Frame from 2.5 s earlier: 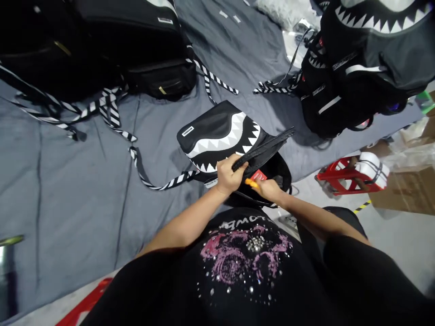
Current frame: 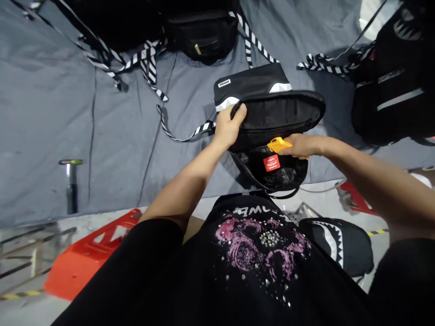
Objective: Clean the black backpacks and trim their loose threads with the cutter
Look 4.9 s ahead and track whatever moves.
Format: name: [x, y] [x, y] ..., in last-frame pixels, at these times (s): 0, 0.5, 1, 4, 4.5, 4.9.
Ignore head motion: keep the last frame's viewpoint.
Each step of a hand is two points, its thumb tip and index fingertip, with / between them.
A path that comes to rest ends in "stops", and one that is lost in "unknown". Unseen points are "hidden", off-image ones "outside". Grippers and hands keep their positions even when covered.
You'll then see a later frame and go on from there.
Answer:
orange air blow gun: [279, 145] [286, 139] [252, 141] hidden [283, 156] [269, 160]
black shark-mouth backpack: [266, 125] [268, 120] [270, 114] [269, 104] [267, 109] [271, 110]
right hand: [276, 157]/[281, 153] [278, 142]/[283, 146] [253, 151]/[256, 148] unknown

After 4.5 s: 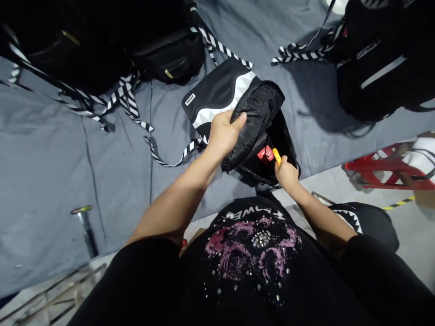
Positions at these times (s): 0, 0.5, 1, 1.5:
orange air blow gun: [277, 157] [263, 164] [289, 149] [321, 157]
black shark-mouth backpack: [243, 122] [247, 123] [253, 119] [262, 118]
left hand: [245, 114]/[239, 125] [255, 121]/[250, 130] [258, 124]/[252, 134] [261, 120]/[252, 131]
right hand: [277, 163]/[282, 162] [262, 171]/[264, 165] [287, 158]/[289, 155] [319, 164]/[323, 164]

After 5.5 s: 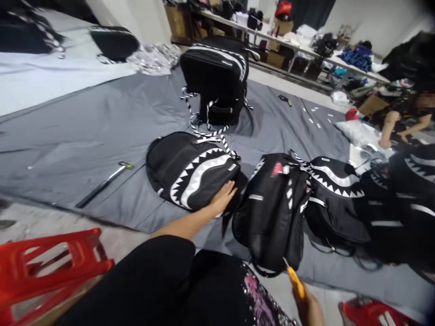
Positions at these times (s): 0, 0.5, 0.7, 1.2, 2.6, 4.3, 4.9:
orange air blow gun: hidden [307, 252] [296, 255] [264, 218] [300, 195] [287, 261] [275, 241]
black shark-mouth backpack: [271, 213] [265, 199] [258, 196] [255, 191] [253, 187] [260, 190] [260, 188]
black shark-mouth backpack: [194, 172] [171, 145] stops
left hand: [232, 202]/[237, 191] [253, 215]/[249, 191] [239, 215]/[234, 191] [232, 208]/[234, 194] [235, 201]/[228, 190] [224, 199]/[227, 205] unknown

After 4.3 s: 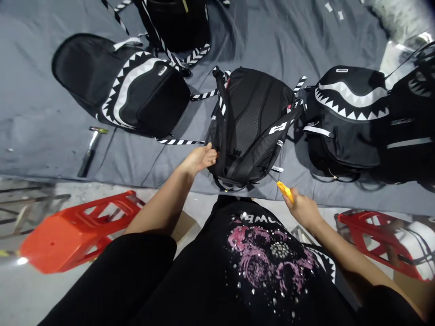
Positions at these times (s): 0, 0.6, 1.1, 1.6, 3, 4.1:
orange air blow gun: [285, 191] [274, 176] [275, 184] [273, 196] [254, 196] [252, 207]
black shark-mouth backpack: [253, 127] [253, 125] [253, 124] [248, 123] [257, 118] [255, 118]
right hand: [285, 196]/[290, 196] [268, 180]/[274, 180] [271, 187]/[276, 187] [269, 200]/[273, 200] [249, 200]/[254, 201] [248, 209]/[253, 208]

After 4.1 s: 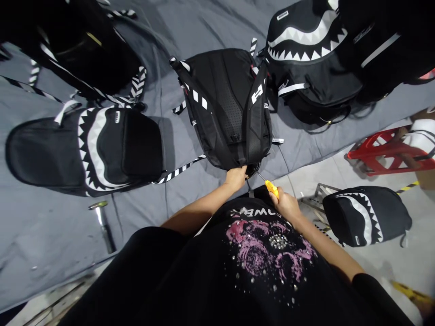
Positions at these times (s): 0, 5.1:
black shark-mouth backpack: [228, 110] [220, 127]
left hand: [245, 175]/[246, 167] [216, 124]/[217, 141]

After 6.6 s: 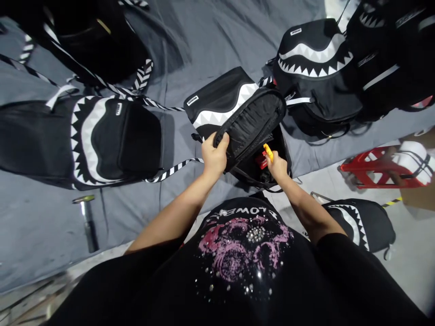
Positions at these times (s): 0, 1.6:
orange air blow gun: [268, 153] [273, 135]
left hand: [229, 131]/[222, 146] [271, 174]/[267, 169]
right hand: [265, 157]/[271, 156] [273, 142]/[281, 137]

